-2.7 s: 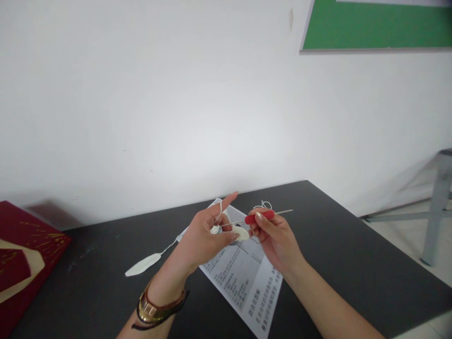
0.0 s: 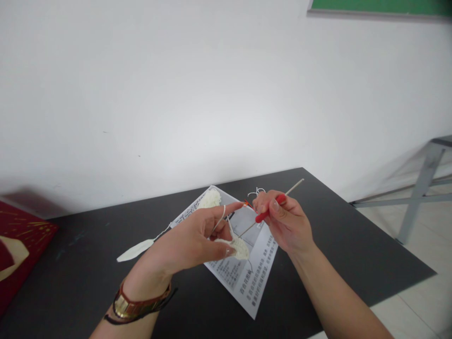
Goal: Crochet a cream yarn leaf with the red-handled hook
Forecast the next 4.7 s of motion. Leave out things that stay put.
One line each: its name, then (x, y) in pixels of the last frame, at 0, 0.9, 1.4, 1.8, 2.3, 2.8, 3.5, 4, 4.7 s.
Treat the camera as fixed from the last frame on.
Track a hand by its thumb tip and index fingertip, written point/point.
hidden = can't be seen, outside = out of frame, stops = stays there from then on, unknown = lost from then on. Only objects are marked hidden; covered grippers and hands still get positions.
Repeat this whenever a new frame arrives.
red-handled crochet hook: (270, 209) (268, 248) (257, 242) (262, 234) (260, 242) (285, 236) (263, 207) (261, 235) (270, 216)
unfinished cream crochet leaf: (238, 248) (230, 226) (230, 209) (239, 211) (230, 210) (231, 214) (240, 217) (239, 210) (242, 220)
left hand: (236, 252)/(245, 205) (229, 224)/(230, 195) (224, 212)/(223, 191) (239, 212)/(215, 180) (228, 211)/(208, 168) (228, 213)/(218, 174) (239, 218)/(229, 182) (245, 210)/(223, 182) (242, 220)/(230, 183)
right hand: (271, 201)/(265, 214) (250, 247)/(244, 244) (249, 240)/(240, 233) (254, 233)/(245, 228) (253, 240)/(245, 233) (269, 235)/(263, 229) (263, 200)/(256, 204) (254, 231)/(247, 223) (270, 216)/(263, 212)

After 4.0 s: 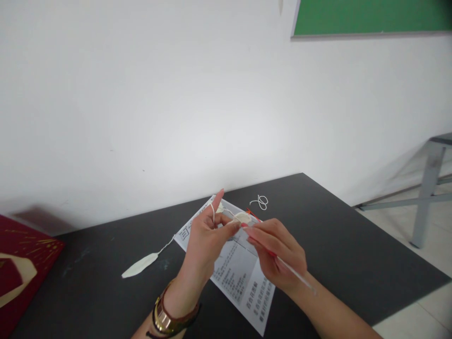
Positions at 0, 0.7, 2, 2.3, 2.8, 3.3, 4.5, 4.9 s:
red-handled crochet hook: (261, 244) (269, 224) (276, 225) (263, 216) (275, 219) (263, 216) (272, 215) (276, 216)
unfinished cream crochet leaf: (239, 219) (242, 230) (239, 217) (239, 227) (236, 225) (239, 225) (242, 239) (241, 239)
left hand: (245, 220)/(223, 192) (242, 229)/(229, 193) (240, 218)/(205, 182) (239, 226)/(218, 181) (236, 227)/(229, 194) (240, 223)/(220, 181) (232, 242)/(225, 192) (232, 238)/(228, 191)
right hand: (255, 240)/(247, 233) (268, 224)/(262, 221) (273, 221)/(267, 219) (265, 207)/(261, 213) (273, 210)/(269, 214) (262, 208)/(262, 214) (271, 206)/(273, 215) (274, 209)/(274, 217)

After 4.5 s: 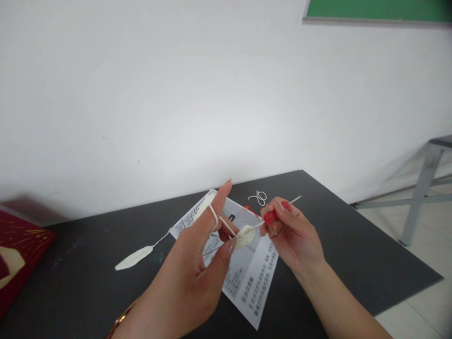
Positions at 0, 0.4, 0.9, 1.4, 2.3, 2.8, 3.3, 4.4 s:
red-handled crochet hook: (275, 213) (279, 214) (283, 216) (279, 215) (280, 215) (277, 217) (266, 215) (261, 251)
unfinished cream crochet leaf: (244, 237) (242, 238) (241, 237) (241, 235) (239, 236) (241, 237) (239, 222) (242, 225)
left hand: (233, 240)/(227, 187) (232, 236)/(229, 186) (229, 232)/(229, 186) (229, 233)/(228, 185) (229, 231)/(232, 185) (231, 229)/(230, 184) (231, 224)/(228, 182) (243, 227)/(226, 186)
right hand: (275, 204)/(276, 212) (278, 206)/(278, 214) (281, 210)/(277, 216) (278, 207)/(276, 214) (279, 208)/(276, 214) (275, 209)/(271, 216) (267, 205)/(262, 213) (251, 253)/(245, 247)

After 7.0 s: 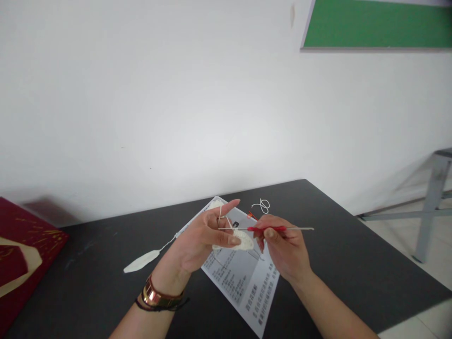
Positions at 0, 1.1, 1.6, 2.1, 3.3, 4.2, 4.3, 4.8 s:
red-handled crochet hook: (268, 229) (264, 224) (263, 226) (265, 224) (275, 228) (260, 224) (261, 223) (265, 222)
unfinished cream crochet leaf: (242, 241) (242, 253) (247, 244) (247, 248) (242, 276) (245, 246) (244, 245) (245, 240)
left hand: (241, 243)/(241, 203) (243, 252)/(249, 219) (251, 248)/(246, 202) (248, 248)/(246, 202) (233, 280)/(251, 213) (246, 247)/(240, 201) (247, 246)/(240, 200) (245, 239)/(234, 195)
right hand: (267, 230)/(260, 229) (263, 216)/(260, 222) (262, 217)/(256, 223) (266, 215)/(260, 221) (283, 219)/(275, 229) (260, 216)/(255, 219) (261, 215)/(256, 219) (263, 214)/(259, 217)

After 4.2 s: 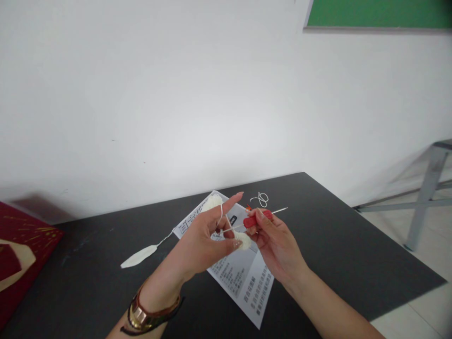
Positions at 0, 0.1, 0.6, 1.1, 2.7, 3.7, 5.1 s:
red-handled crochet hook: (258, 218) (260, 218) (263, 216) (266, 217) (285, 225) (266, 220) (284, 222)
unfinished cream crochet leaf: (242, 241) (242, 239) (242, 235) (242, 228) (247, 266) (248, 255) (252, 267)
left hand: (244, 242)/(237, 195) (244, 241)/(238, 194) (242, 234)/(232, 189) (243, 230)/(228, 190) (248, 270)/(248, 216) (249, 261)/(244, 207) (252, 269)/(251, 217)
right hand: (259, 210)/(253, 214) (259, 209)/(254, 213) (262, 208)/(258, 211) (265, 211)/(258, 214) (286, 219)/(280, 231) (265, 209)/(261, 219) (286, 212)/(281, 225)

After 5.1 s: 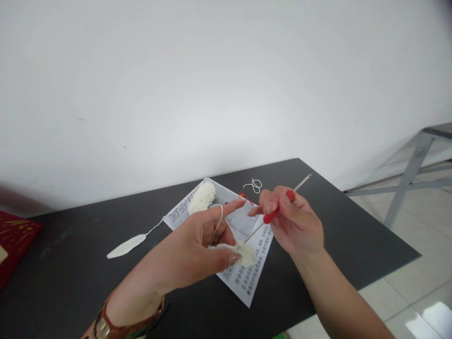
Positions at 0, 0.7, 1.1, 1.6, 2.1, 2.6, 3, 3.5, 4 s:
red-handled crochet hook: (279, 207) (277, 211) (284, 214) (287, 218) (281, 244) (273, 231) (258, 245) (286, 248) (272, 202)
unfinished cream crochet leaf: (243, 254) (244, 258) (242, 253) (241, 251) (234, 222) (237, 215) (233, 212) (226, 212) (236, 224)
left hand: (243, 258)/(244, 203) (244, 258)/(246, 204) (243, 254)/(244, 205) (241, 252)/(241, 204) (238, 219)/(226, 188) (241, 213)/(215, 181) (233, 212)/(199, 170) (234, 213)/(210, 169) (236, 223)/(234, 198)
right hand: (282, 196)/(276, 210) (278, 198)/(274, 213) (283, 207)/(276, 219) (284, 217)/(274, 225) (266, 251)/(256, 243) (257, 231)/(250, 227) (250, 249)/(241, 241) (268, 247)/(259, 239) (271, 194)/(263, 203)

